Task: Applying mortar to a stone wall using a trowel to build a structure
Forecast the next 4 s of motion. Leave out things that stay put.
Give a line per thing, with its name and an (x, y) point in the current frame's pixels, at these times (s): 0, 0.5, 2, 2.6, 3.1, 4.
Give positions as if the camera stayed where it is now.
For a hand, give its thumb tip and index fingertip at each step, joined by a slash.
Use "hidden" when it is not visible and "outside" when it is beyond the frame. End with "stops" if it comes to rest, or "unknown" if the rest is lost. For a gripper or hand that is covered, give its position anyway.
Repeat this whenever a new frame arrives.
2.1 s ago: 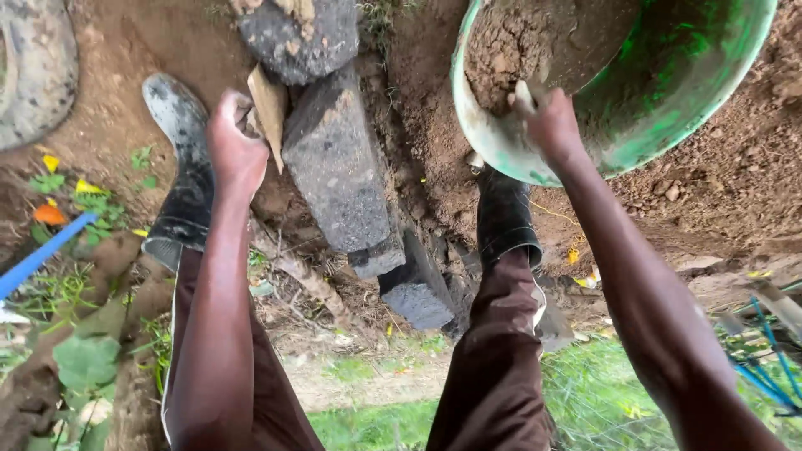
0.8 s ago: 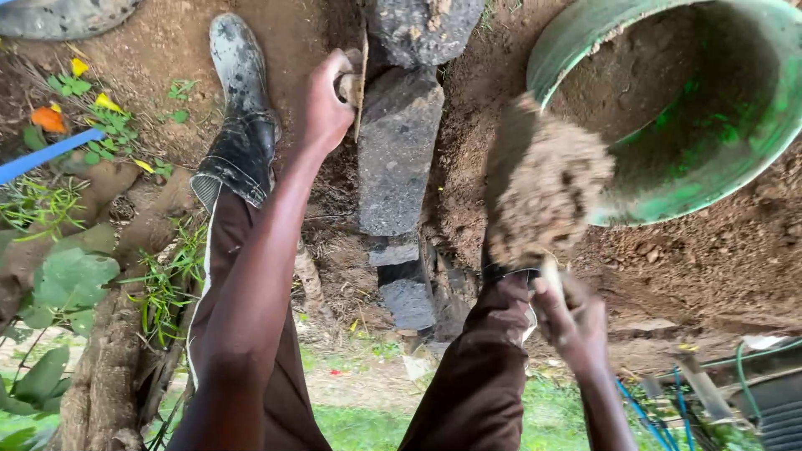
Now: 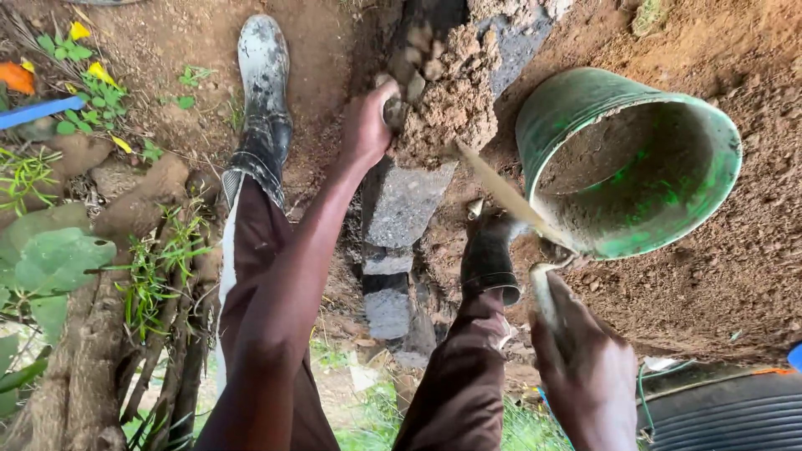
metal trowel with pale handle: (520, 209) (496, 172) (484, 150) (516, 154) (490, 179) (365, 207)
small wooden float: (399, 103) (401, 87) (391, 100) (390, 101) (361, 94) (356, 94)
left hand: (386, 108)/(402, 91) (382, 109)/(396, 84) (369, 114)/(393, 80) (366, 107)/(393, 77) (360, 76)/(366, 82) (367, 111)/(356, 98)
right hand: (531, 308)/(540, 269) (503, 253)/(512, 212) (501, 204)/(504, 204) (535, 220)/(536, 203) (503, 245)/(508, 222) (342, 251)/(350, 252)

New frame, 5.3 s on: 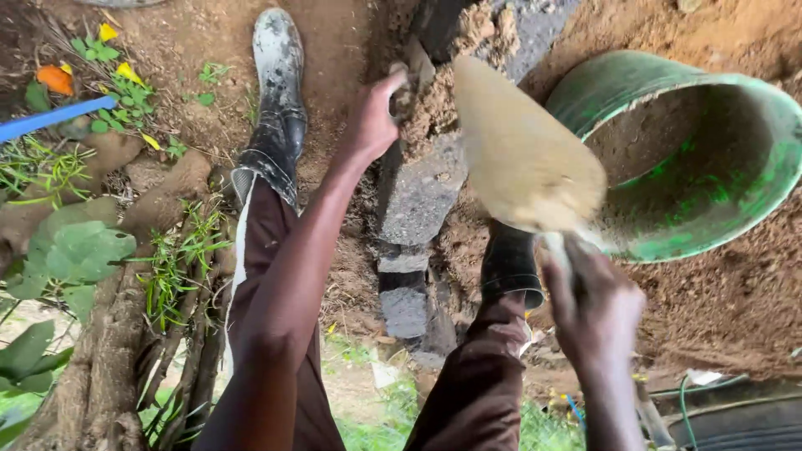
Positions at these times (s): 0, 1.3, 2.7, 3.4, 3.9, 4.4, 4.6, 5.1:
metal trowel with pale handle: (533, 165) (527, 155) (491, 156) (483, 159) (514, 161) (494, 175) (495, 180) (694, 147)
left hand: (388, 110)/(407, 73) (404, 111)/(414, 73) (404, 110)/(423, 81) (402, 111)/(418, 95) (411, 112)/(429, 90) (409, 106)/(421, 98) (405, 117)/(415, 102) (404, 102)/(408, 87)
right hand: (545, 258)/(563, 232) (544, 223)/(548, 238) (508, 214)/(524, 236) (505, 217)/(508, 242) (520, 237)/(521, 240) (502, 229)/(515, 245) (501, 238)/(518, 243) (675, 193)/(673, 205)

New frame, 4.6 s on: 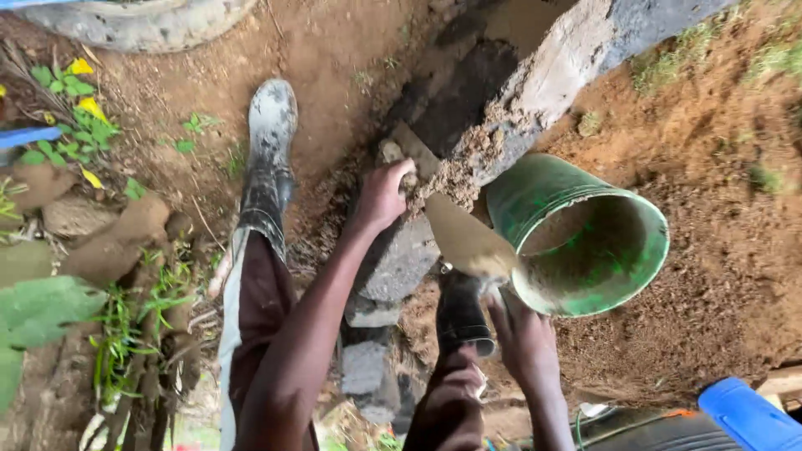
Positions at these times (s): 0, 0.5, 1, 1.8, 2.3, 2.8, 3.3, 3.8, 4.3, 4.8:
metal trowel with pale handle: (476, 246) (593, 229) (540, 217) (568, 259) (511, 249) (470, 191) (455, 239) (487, 184) (484, 196) (463, 213)
small wooden float: (411, 155) (411, 157) (404, 171) (399, 168) (402, 169) (408, 160) (411, 162) (405, 162) stops
left hand: (402, 184)/(413, 174) (402, 171)/(408, 160) (401, 179)/(410, 168) (391, 171)/(404, 158) (392, 172)/(406, 160) (386, 172)/(407, 154) (409, 172)/(412, 162) (391, 171)/(410, 150) (394, 169)/(413, 139) (389, 171)/(407, 159)
right hand: (483, 294)/(491, 298) (582, 262)/(580, 270) (535, 236)/(530, 249) (559, 308)/(541, 309) (487, 315)/(468, 321) (487, 258)/(474, 255) (456, 300)/(451, 304) (494, 234)/(480, 248) (484, 258)/(473, 260) (470, 270)/(477, 263)

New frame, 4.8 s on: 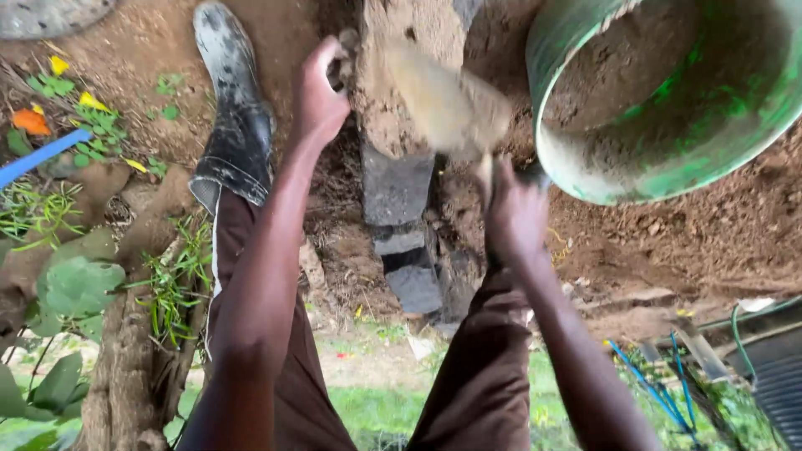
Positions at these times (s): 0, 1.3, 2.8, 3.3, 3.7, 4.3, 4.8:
metal trowel with pale handle: (454, 109) (550, 8) (404, 91) (668, 181) (372, 119) (503, 98) (612, 81)
small wooden float: (348, 68) (348, 68) (354, 64) (343, 73) (300, 85) (279, 73) (288, 76)
left hand: (343, 88)/(353, 64) (344, 95)/(347, 55) (335, 88)/(332, 37) (335, 84)/(342, 58) (329, 70)/(325, 65) (281, 90)/(271, 45) (289, 83)/(293, 50)
right hand: (478, 181)/(492, 169) (536, 124)/(537, 119) (425, 175)/(411, 185) (604, 219)/(588, 228) (394, 205)/(401, 218) (631, 116)/(623, 113) (598, 112)/(592, 93)

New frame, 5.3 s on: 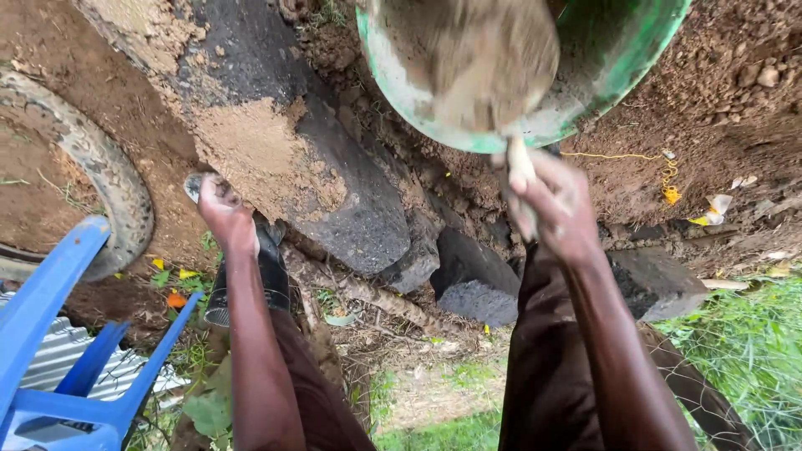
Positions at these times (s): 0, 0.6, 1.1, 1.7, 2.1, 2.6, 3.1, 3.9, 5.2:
metal trowel with pale handle: (497, 69) (383, 116) (369, 106) (359, 119) (419, 155) (348, 196) outside (460, 35) (389, 159)
small wooden float: (226, 190) (219, 192) (221, 195) (201, 202) (212, 192) (221, 196) (234, 190) (228, 190) (218, 194)
left hand: (248, 217)/(221, 185) (243, 217)/(219, 188) (242, 230)/(220, 195) (224, 227)/(197, 189) (234, 226)/(212, 189) (241, 214)/(223, 180) (253, 199)/(242, 176) (248, 209)/(227, 186) (239, 216)/(218, 184)
right hand: (511, 172)/(496, 181) (402, 157)/(407, 146) (399, 154)/(397, 136) (388, 190)/(384, 165) (414, 219)/(418, 196) (382, 293)/(382, 259) (553, 96)/(568, 98) (484, 108)/(463, 93) (419, 237)/(415, 220)

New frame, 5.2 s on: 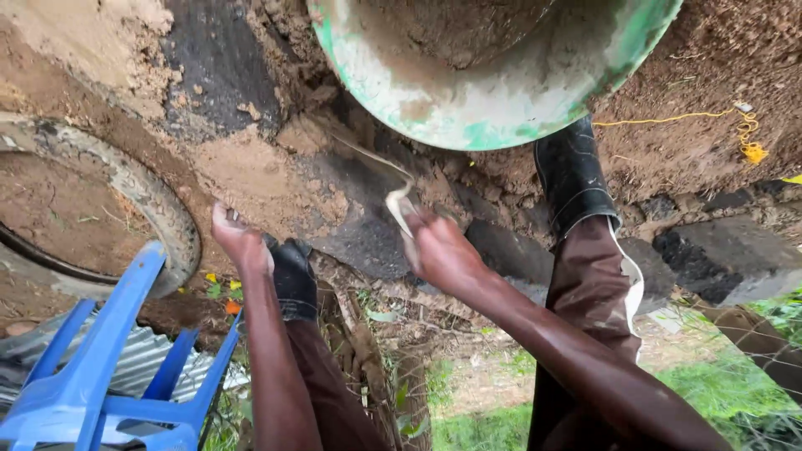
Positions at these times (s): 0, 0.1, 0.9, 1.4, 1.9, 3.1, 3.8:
metal trowel with pale handle: (380, 165) (380, 169) (341, 173) (470, 121) (408, 182) (455, 28) (347, 101)
right hand: (419, 244)/(417, 225) (431, 248)/(427, 226) (381, 270)/(382, 259) (487, 266)/(479, 215) (457, 273)/(456, 247) (474, 142)/(471, 107) (388, 155)/(378, 147)

